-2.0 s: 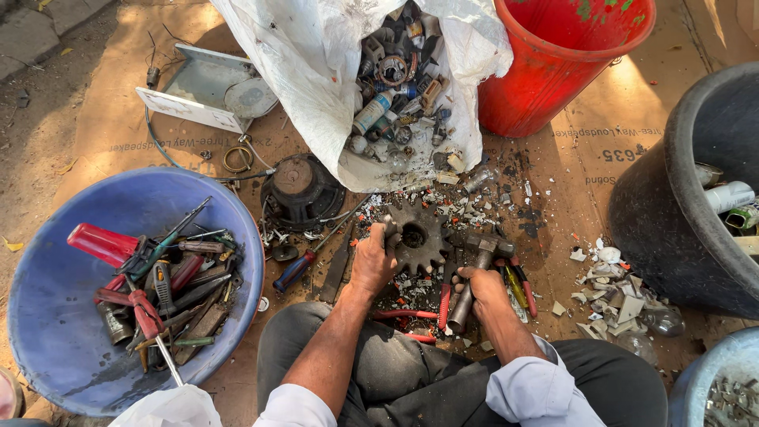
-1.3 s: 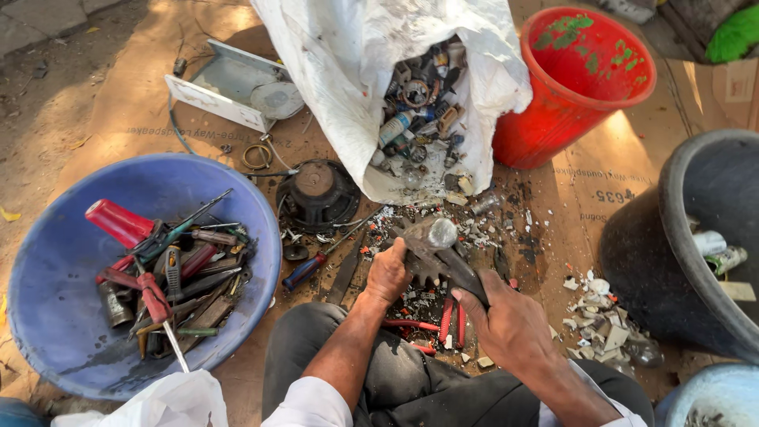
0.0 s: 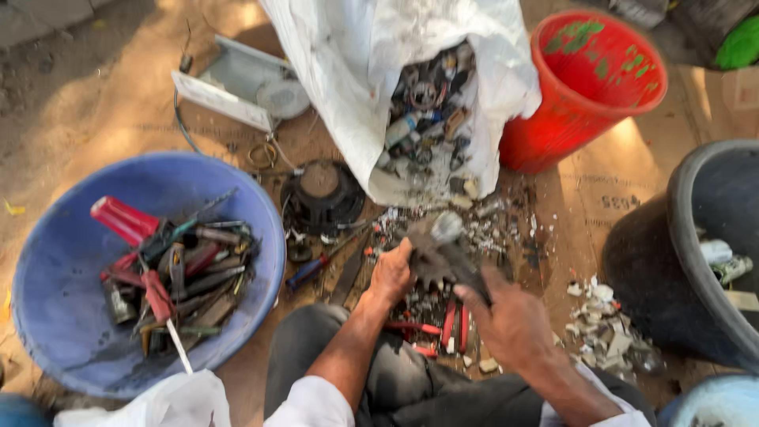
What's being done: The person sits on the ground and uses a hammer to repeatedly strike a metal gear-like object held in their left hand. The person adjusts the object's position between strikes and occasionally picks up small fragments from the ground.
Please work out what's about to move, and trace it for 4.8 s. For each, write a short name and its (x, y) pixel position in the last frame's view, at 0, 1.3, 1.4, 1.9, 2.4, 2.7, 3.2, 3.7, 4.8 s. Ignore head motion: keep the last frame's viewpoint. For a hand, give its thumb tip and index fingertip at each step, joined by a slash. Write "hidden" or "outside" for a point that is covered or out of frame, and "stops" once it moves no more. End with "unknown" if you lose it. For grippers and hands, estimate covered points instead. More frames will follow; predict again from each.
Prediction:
hammer with steel head and dark handle: (454, 256) (622, 277) (461, 259) (488, 261) (541, 273) (479, 263) (462, 250) (456, 249) (466, 244)
right hand: (460, 290)/(481, 262) (504, 299)/(510, 283) (473, 291)/(484, 281) (487, 310)/(482, 301) (483, 286)/(472, 282) (486, 309)/(498, 298) (469, 293)/(485, 284) (466, 295)/(483, 282) (474, 286)/(484, 284)

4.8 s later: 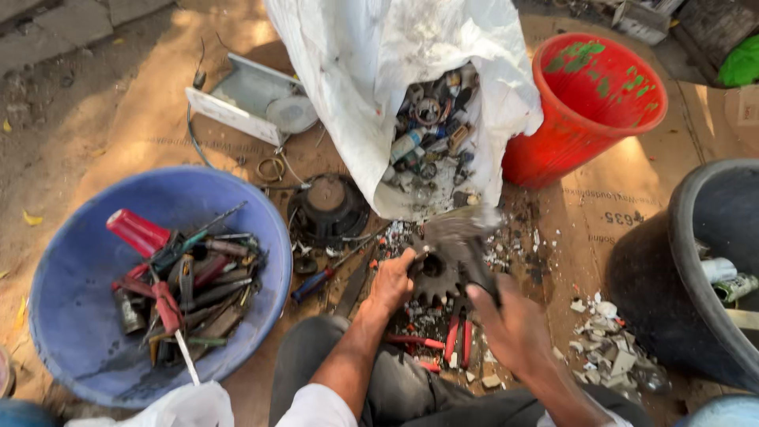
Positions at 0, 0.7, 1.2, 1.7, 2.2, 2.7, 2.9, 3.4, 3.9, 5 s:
hammer with steel head and dark handle: (471, 251) (479, 288) (458, 310) (474, 301) (474, 301) (474, 301) (474, 301) (474, 301) (470, 310) (463, 299)
small beige plastic and metal electrical part: (423, 251) (393, 243) (402, 268) (426, 297) (431, 288) (439, 293) (444, 289) (438, 289) hidden (412, 255)
left hand: (403, 275)/(412, 258) (403, 252)/(403, 246) (392, 254)/(398, 255) (419, 277)/(423, 282) (433, 277)/(430, 286) (403, 272)/(397, 271) (395, 311)/(394, 308) (442, 291)/(438, 278) (415, 276)/(408, 265) (420, 259)/(420, 250)
right hand: (479, 294)/(489, 291) (479, 309)/(474, 321) (438, 329)/(453, 326) (424, 312)/(428, 294) (426, 318)/(432, 304) (447, 298)/(443, 286) (454, 294)/(448, 284) (448, 293)/(445, 286) (457, 315)/(465, 317) (448, 301)/(449, 308)

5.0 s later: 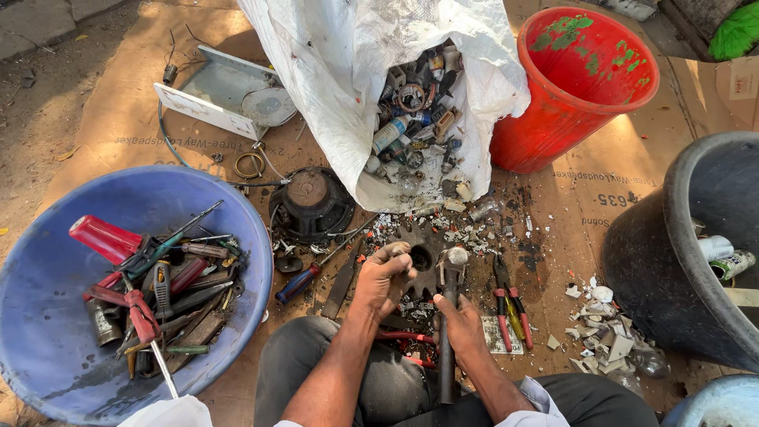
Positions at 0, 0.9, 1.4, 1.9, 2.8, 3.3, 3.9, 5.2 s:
hammer with steel head and dark handle: (449, 297) (449, 297) (444, 302) (446, 304) (442, 307) (446, 298) (448, 271) (444, 280)
small beige plastic and metal electrical part: (397, 251) hidden hidden (408, 265) hidden hidden hidden hidden
left hand: (406, 255)/(405, 247) (401, 256)/(400, 257) (395, 254)/(404, 256) (409, 274)/(405, 260) (392, 280)/(393, 269) (393, 278)/(391, 266) (395, 283)/(389, 263) (390, 281)/(385, 269)
right hand: (437, 297)/(439, 304) (442, 297)/(433, 302) (427, 306)/(431, 311) (425, 310)/(430, 313) (423, 314)/(433, 321) (437, 297)/(433, 302) (439, 293)/(456, 270) (433, 291)/(436, 285)

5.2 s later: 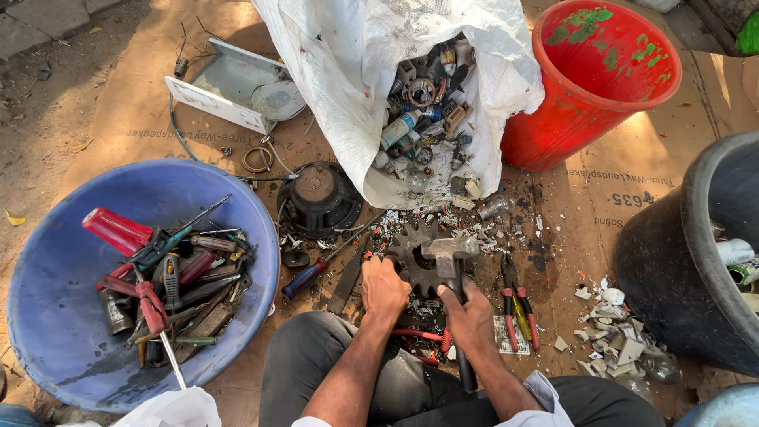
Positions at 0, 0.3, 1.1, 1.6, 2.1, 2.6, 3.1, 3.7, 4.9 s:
hammer with steel head and dark handle: (452, 282) (439, 269) (460, 269) (461, 274) (448, 280) (451, 277) (424, 270) (441, 268) (447, 297)
left hand: (398, 279)/(393, 267) (409, 275)/(407, 259) (403, 277)/(403, 259) (413, 285)/(405, 261) (401, 270)/(399, 265) (405, 280)/(398, 276) (396, 269)/(398, 261) (402, 278)/(402, 252) (405, 270)/(398, 263)
right hand: (441, 291)/(444, 285) (437, 291)/(455, 264) (452, 288)/(471, 263) (453, 284)/(455, 281) (441, 293)/(451, 286) (443, 291)/(453, 283) (433, 296)/(443, 269) (444, 291)/(462, 269) (443, 298)/(444, 288)

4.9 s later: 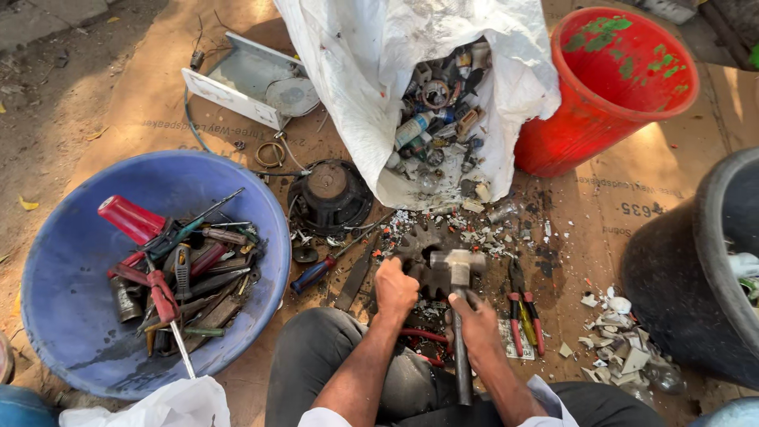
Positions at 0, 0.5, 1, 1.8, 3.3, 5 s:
hammer with steel head and dark handle: (459, 297) (461, 304) (475, 291) stops
left hand: (413, 269)/(406, 262) (393, 259)/(389, 242) (404, 271)/(402, 264) (378, 252)/(373, 252) (401, 215)/(403, 221) (416, 232)/(415, 226)
right hand: (452, 298)/(452, 289) (446, 312)/(462, 316) (429, 276)/(425, 266) (443, 309)/(443, 320) (475, 324)/(480, 316) (654, 383)/(651, 363)

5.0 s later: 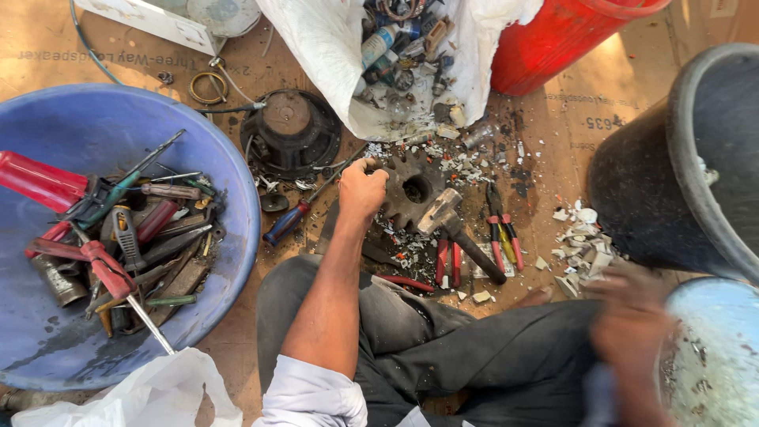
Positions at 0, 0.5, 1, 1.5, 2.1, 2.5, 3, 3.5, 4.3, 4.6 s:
left hand: (385, 173)/(382, 166) (379, 172)/(380, 170) (373, 163)/(374, 163) (385, 156)/(385, 158) (388, 155)/(388, 159) (390, 155)/(388, 158) (394, 154)/(392, 159) (391, 152)/(391, 154) (362, 193)/(357, 192) (365, 207)/(357, 199)
right hand: (613, 288)/(611, 271) (660, 322)/(660, 308) (451, 269)/(454, 273) (453, 288)/(451, 263) (433, 273)/(434, 257) (433, 273)/(439, 264) (429, 273)/(439, 269) (405, 238)/(408, 237) (439, 269)/(432, 257) (450, 284)/(439, 274)

